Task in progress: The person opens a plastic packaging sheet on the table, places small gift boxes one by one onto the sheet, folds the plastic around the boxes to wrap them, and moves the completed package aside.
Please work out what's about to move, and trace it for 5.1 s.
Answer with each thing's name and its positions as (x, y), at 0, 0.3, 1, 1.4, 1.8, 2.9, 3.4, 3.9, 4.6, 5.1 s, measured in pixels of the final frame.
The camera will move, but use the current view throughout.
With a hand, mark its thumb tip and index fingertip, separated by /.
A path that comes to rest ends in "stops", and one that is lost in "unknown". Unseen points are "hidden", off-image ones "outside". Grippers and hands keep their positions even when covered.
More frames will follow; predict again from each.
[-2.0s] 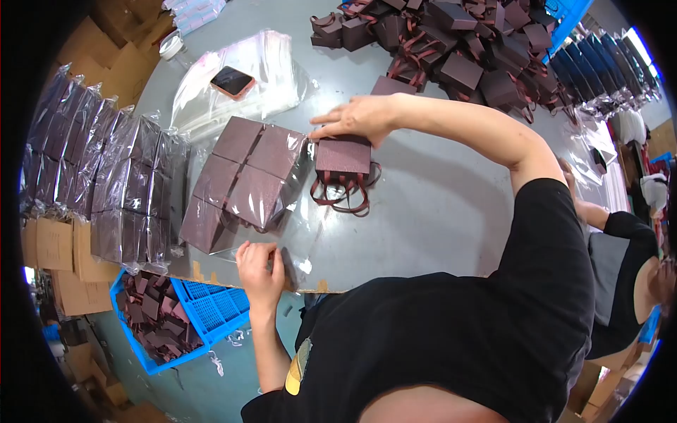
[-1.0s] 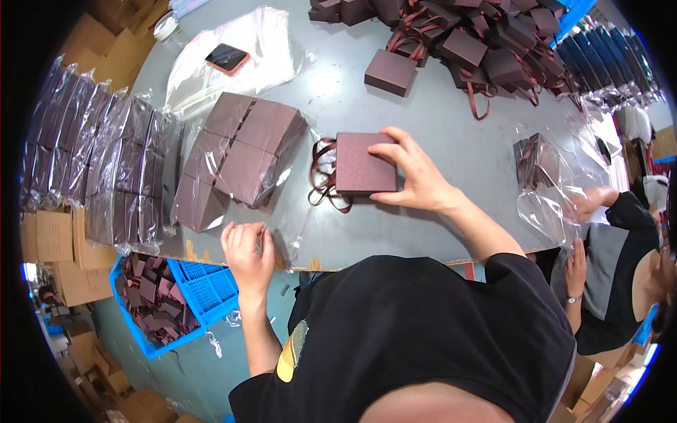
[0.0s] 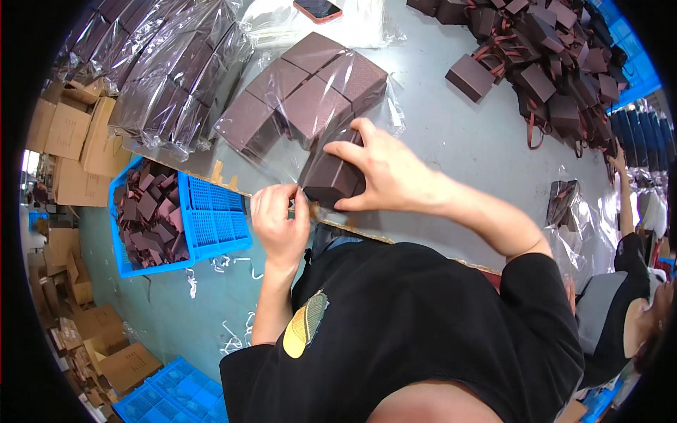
stack of maroon gift boxes with ribbon handles: (334, 172) (328, 185) (322, 179) (319, 179) (314, 178) (265, 148) stops
left hand: (297, 190)/(296, 189) (295, 195)/(293, 192) (298, 203)/(292, 194) (322, 222)/(303, 217) (316, 220)/(314, 221) (296, 229)/(291, 243) (328, 186)/(330, 156) (333, 180)/(328, 153) (279, 217)/(298, 202) (281, 199)/(277, 199)
right hand: (345, 203)/(332, 147) (341, 221)/(327, 176) (330, 216)/(327, 168) (327, 221)/(326, 168) (321, 220)/(319, 167) (328, 189)/(311, 178) (351, 179)/(353, 172) (459, 240)/(462, 238) (484, 139)/(462, 130) (407, 122)/(410, 115)

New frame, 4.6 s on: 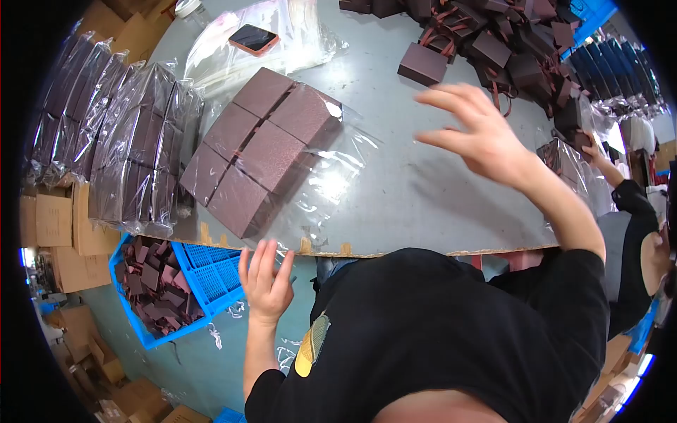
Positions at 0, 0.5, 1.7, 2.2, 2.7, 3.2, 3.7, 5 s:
stack of maroon gift boxes with ribbon handles: (242, 203) (242, 203) (228, 201) (244, 209) (242, 208) (242, 204) (211, 228) hidden
clear plastic bag of maroon gift boxes: (263, 152) (259, 148) (267, 148) (269, 157) (271, 154) (266, 152) (246, 139) (157, 145)
left hand: (275, 266)/(288, 247) (271, 245)/(268, 247) (212, 231)/(217, 240) (227, 229)/(222, 235) (223, 228)/(222, 226) (228, 214)/(226, 206) (194, 262)/(187, 223) (106, 184)/(77, 159)
right hand: (451, 136)/(426, 134) (371, 134)/(372, 126) (335, 96)/(340, 103) (346, 113)/(347, 99) (346, 121)/(342, 102) (326, 116)/(325, 93) (388, 63)/(349, 30) (416, 121)/(406, 113)

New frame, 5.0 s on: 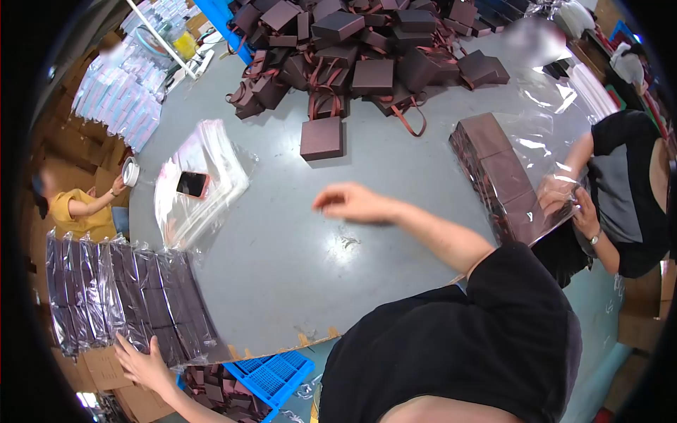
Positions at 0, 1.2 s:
clear plastic bag of maroon gift boxes: (167, 305) (155, 312)
left hand: (145, 346)/(117, 337) (235, 199)/(225, 189)
right hand: (324, 212)/(315, 208) (248, 173)/(252, 175)

